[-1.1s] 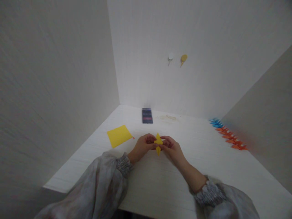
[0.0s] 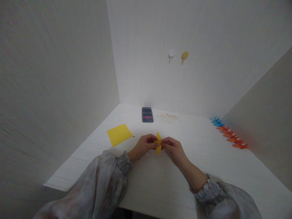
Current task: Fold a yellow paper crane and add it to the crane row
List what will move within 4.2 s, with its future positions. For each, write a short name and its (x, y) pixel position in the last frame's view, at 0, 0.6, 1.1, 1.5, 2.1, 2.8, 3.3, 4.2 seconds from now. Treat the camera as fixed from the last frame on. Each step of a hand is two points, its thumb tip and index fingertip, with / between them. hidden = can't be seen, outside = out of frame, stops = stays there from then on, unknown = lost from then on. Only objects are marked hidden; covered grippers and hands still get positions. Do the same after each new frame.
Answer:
left hand: (160, 145)/(158, 141) (159, 144)/(157, 142) (157, 142)/(159, 140) (159, 143)/(159, 141) (160, 145)/(156, 137) (159, 143)/(152, 135) stops
right hand: (161, 144)/(161, 143) (161, 144)/(161, 143) (164, 144)/(163, 142) (163, 144)/(161, 143) (162, 142)/(161, 139) (160, 143)/(159, 145) stops

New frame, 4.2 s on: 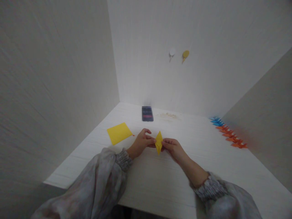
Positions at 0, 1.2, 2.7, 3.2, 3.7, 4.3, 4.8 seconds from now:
partly folded yellow paper crane: (159, 142) (158, 143) (158, 139) (157, 141) (156, 145) (156, 149) (160, 146)
left hand: (157, 140)/(151, 134) (158, 140)/(154, 136) (156, 142)/(157, 137) (153, 142)/(157, 137) (154, 141)/(157, 140) (157, 145)/(159, 148) (161, 142)/(162, 145)
right hand: (161, 142)/(160, 146) (161, 140)/(163, 139) (164, 139)/(163, 135) (162, 143)/(162, 140) (162, 148)/(158, 146) (161, 153)/(157, 155) (164, 148)/(165, 149)

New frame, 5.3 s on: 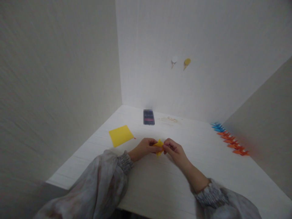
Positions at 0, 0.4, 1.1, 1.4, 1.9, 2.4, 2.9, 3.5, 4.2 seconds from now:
left hand: (162, 149)/(161, 148) (158, 148)/(159, 148) (157, 148)/(158, 146) (159, 145)/(159, 146) (159, 144)/(158, 146) (159, 144)/(158, 145) (158, 140)/(162, 145) (160, 148)/(162, 146) (162, 148)/(160, 147)
right hand: (164, 146)/(164, 149) (162, 148)/(161, 148) (159, 150)/(160, 147) (160, 145)/(160, 147) (162, 144)/(161, 146) (163, 143)/(162, 144) (160, 146)/(162, 143) stops

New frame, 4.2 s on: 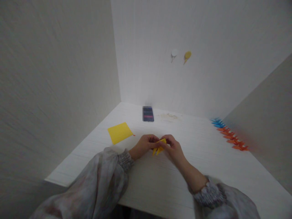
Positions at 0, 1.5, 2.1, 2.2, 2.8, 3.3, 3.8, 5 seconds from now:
right hand: (161, 142)/(161, 140) (167, 138)/(163, 140) (162, 141)/(161, 142) (162, 141)/(161, 142) (165, 139)/(161, 140) (162, 142)/(161, 143) (163, 140)/(162, 141) (163, 142)/(167, 134)

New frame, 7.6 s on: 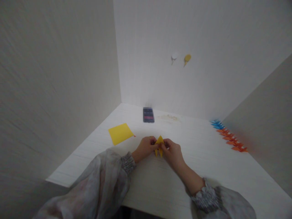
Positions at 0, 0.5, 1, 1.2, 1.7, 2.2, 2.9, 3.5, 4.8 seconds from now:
partly folded yellow paper crane: (160, 145) (159, 143) (156, 139) (156, 139) (156, 139) (157, 139) (156, 140) (153, 137) (160, 153)
left hand: (160, 145)/(157, 146) (160, 143)/(158, 143) (158, 138)/(158, 138) (158, 136)/(158, 138) (159, 136)/(159, 138) (159, 136)/(158, 140) (158, 136)/(157, 141) (155, 133)/(154, 139) (166, 149)/(163, 152)
right hand: (162, 144)/(159, 143) (162, 143)/(161, 138) (160, 146)/(157, 137) (161, 147)/(157, 138) (159, 148)/(156, 137) (161, 141)/(157, 145) (157, 145)/(157, 150) (156, 152)/(158, 155) (164, 140)/(162, 146)

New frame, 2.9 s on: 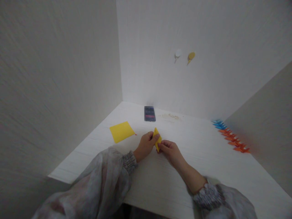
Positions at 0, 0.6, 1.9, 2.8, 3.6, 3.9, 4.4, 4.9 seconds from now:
partly folded yellow paper crane: (157, 139) (154, 136) (161, 152) (161, 153) (160, 154) (160, 154) (160, 153) (161, 150)
left hand: (159, 135)/(158, 140) (156, 132)/(155, 138) (167, 148)/(164, 151) (167, 152)/(162, 153) stops
right hand: (158, 144)/(158, 148) (156, 151)/(158, 154) (165, 139)/(162, 145) (167, 137)/(164, 142) (168, 141)/(167, 142) (167, 139)/(165, 141) (164, 140)/(163, 143) (164, 140)/(165, 144)

